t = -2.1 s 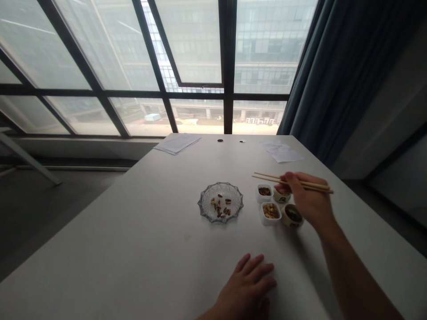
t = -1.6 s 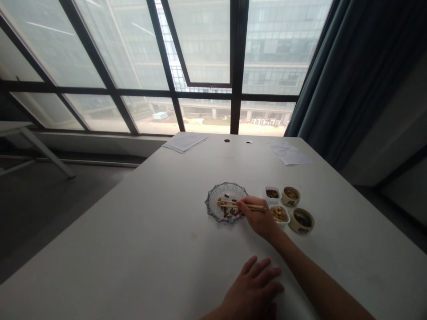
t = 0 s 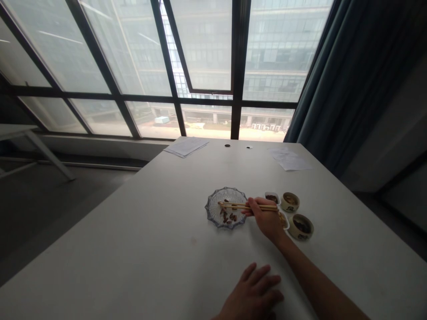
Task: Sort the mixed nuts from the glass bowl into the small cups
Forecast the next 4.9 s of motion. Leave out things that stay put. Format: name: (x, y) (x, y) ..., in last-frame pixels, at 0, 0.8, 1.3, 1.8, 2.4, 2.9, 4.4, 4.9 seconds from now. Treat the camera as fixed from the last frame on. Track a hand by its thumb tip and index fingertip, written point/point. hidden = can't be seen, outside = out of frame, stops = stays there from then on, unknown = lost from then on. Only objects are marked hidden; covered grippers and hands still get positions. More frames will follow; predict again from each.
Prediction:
pair of wooden chopsticks: (248, 206) (333, 188) (246, 205) (245, 207) (330, 188) (327, 190) (304, 190) (303, 190)
small pale nut: (220, 204) (288, 184) hidden hidden hidden hidden hidden hidden
small tan nut: hidden (221, 203) (221, 203) (221, 205) (274, 175) hidden hidden hidden
small dark brown nut: hidden (228, 200) (228, 200) (228, 200) (228, 200) (228, 200) (263, 182) hidden
right hand: (248, 197)/(246, 207) (322, 175)/(322, 183) (245, 198)/(243, 208) (242, 199)/(242, 209) (320, 174)/(314, 181) (315, 180)/(317, 188) (295, 177)/(290, 186) (291, 180)/(289, 190)

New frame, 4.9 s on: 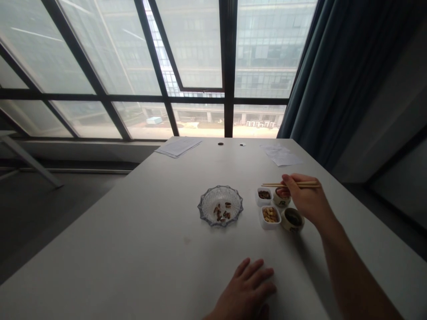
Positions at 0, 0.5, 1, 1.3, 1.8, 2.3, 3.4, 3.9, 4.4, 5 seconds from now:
pair of wooden chopsticks: (292, 185) (249, 201) (254, 196) (294, 182) (290, 185) (251, 204) (297, 184) (277, 189) (239, 212) (244, 208)
small dark brown nut: (228, 204) (226, 204) (228, 198) (255, 179) hidden hidden hidden hidden hidden hidden
small brown nut: (228, 206) (228, 206) (228, 206) (228, 206) (228, 206) (228, 206) (262, 186) hidden hidden hidden
right hand: (279, 175)/(279, 186) (244, 195)/(244, 205) (251, 186)/(249, 195) (285, 170)/(282, 180) (280, 175)/(279, 184) (244, 197)/(244, 207) (287, 172)/(285, 182) (269, 179)/(266, 189) (233, 204)/(233, 217) (240, 198)/(239, 210)

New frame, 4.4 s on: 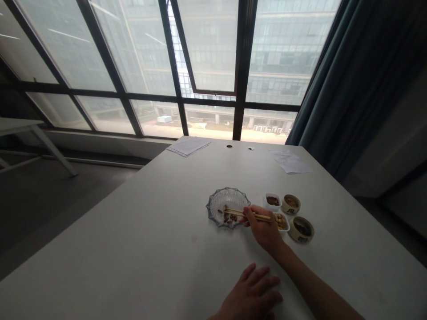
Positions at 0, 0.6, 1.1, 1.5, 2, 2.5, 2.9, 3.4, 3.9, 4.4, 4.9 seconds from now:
pair of wooden chopsticks: (248, 215) (254, 212) (309, 193) (311, 194) (254, 210) (254, 208) (305, 194) (308, 195) (264, 207) (246, 215) (272, 201)
small dark brown nut: (226, 208) (228, 209) (268, 188) hidden hidden hidden hidden hidden hidden hidden hidden
small brown nut: hidden hidden (228, 207) (228, 207) (228, 207) (230, 204) (271, 190) hidden hidden hidden hidden
oblong brown nut: (220, 212) (220, 212) (220, 212) (220, 212) (220, 212) (220, 212) (220, 212) (220, 212) (220, 212) (221, 209) (236, 191)
right hand: (243, 206)/(242, 219) (251, 201)/(248, 213) (302, 179)/(298, 190) (303, 181)/(300, 190) (250, 203)/(248, 212) (253, 199)/(249, 208) (295, 182)/(292, 191) (296, 183)/(293, 192) (261, 199)/(255, 208) (244, 208)/(239, 216) (269, 191)/(264, 199)

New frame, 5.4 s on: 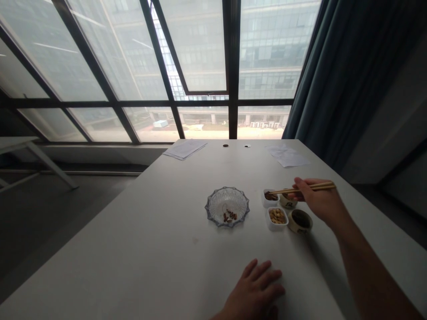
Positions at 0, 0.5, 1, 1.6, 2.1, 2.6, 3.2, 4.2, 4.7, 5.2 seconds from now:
pair of wooden chopsticks: (302, 189) (300, 190) (275, 199) (254, 211) (302, 187) (303, 188) (252, 218) (307, 187) (299, 188) (249, 216)
small dark brown nut: hidden (229, 212) (229, 212) (230, 211) (261, 184) hidden hidden hidden hidden hidden
small reddish-brown nut: hidden hidden hidden hidden (225, 219) (225, 219) (226, 219) (272, 188) hidden hidden
right hand: (294, 178)/(293, 186) (289, 185)/(289, 190) (267, 191)/(264, 199) (249, 203)/(246, 214) (293, 176)/(289, 185) (292, 176)/(290, 184) (244, 214)/(247, 225) (298, 175)/(296, 185) (287, 179)/(285, 187) (243, 208)/(241, 219)

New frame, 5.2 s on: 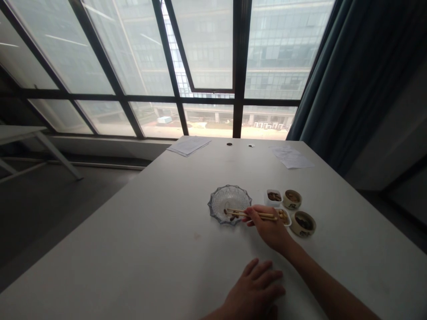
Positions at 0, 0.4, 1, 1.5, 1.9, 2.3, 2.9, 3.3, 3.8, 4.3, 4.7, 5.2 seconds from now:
pair of wooden chopsticks: (252, 214) (251, 214) (300, 191) (308, 189) (266, 209) (258, 208) (257, 210) (310, 189) (286, 198) (258, 211) stops
oblong dark nut: (225, 212) (226, 210) (259, 180) hidden hidden hidden hidden hidden hidden hidden hidden hidden
small brown nut: hidden hidden hidden hidden hidden (231, 211) (233, 211) (270, 183) hidden hidden hidden hidden
right hand: (246, 207)/(243, 217) (245, 207)/(243, 217) (292, 179)/(286, 187) (297, 179)/(296, 187) (259, 201)/(260, 212) (252, 203)/(253, 212) (253, 200)/(251, 212) (299, 177)/(296, 186) (277, 189)/(275, 197) (251, 206)/(252, 214) (250, 203)/(250, 213) (254, 201)/(254, 211)

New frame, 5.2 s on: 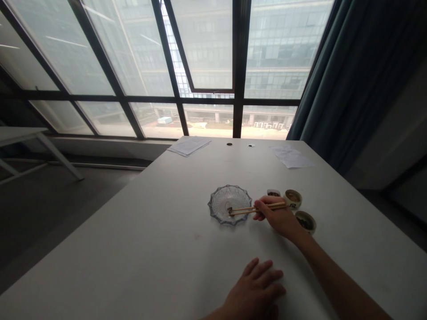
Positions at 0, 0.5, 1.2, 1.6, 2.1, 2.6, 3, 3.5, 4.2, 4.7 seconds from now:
pair of wooden chopsticks: (259, 209) (259, 210) (306, 188) (269, 203) (256, 210) (259, 206) (311, 188) (301, 190) (255, 209) (299, 191)
small dark nut: (232, 214) (233, 215) (271, 189) hidden hidden hidden hidden hidden hidden hidden
small brown nut: hidden hidden (230, 209) (230, 209) (230, 209) (229, 205) (272, 189) hidden hidden hidden
small dark brown nut: hidden hidden hidden hidden hidden hidden (229, 206) (229, 206) (229, 207) (256, 183)
right hand: (254, 201)/(254, 210) (253, 201)/(253, 211) (296, 178)/(296, 187) (263, 197)/(263, 206) (250, 205)/(253, 214) (257, 196)/(256, 206) (301, 176)/(300, 185) (290, 180)/(288, 189) (250, 201)/(249, 212) (290, 179)/(286, 186)

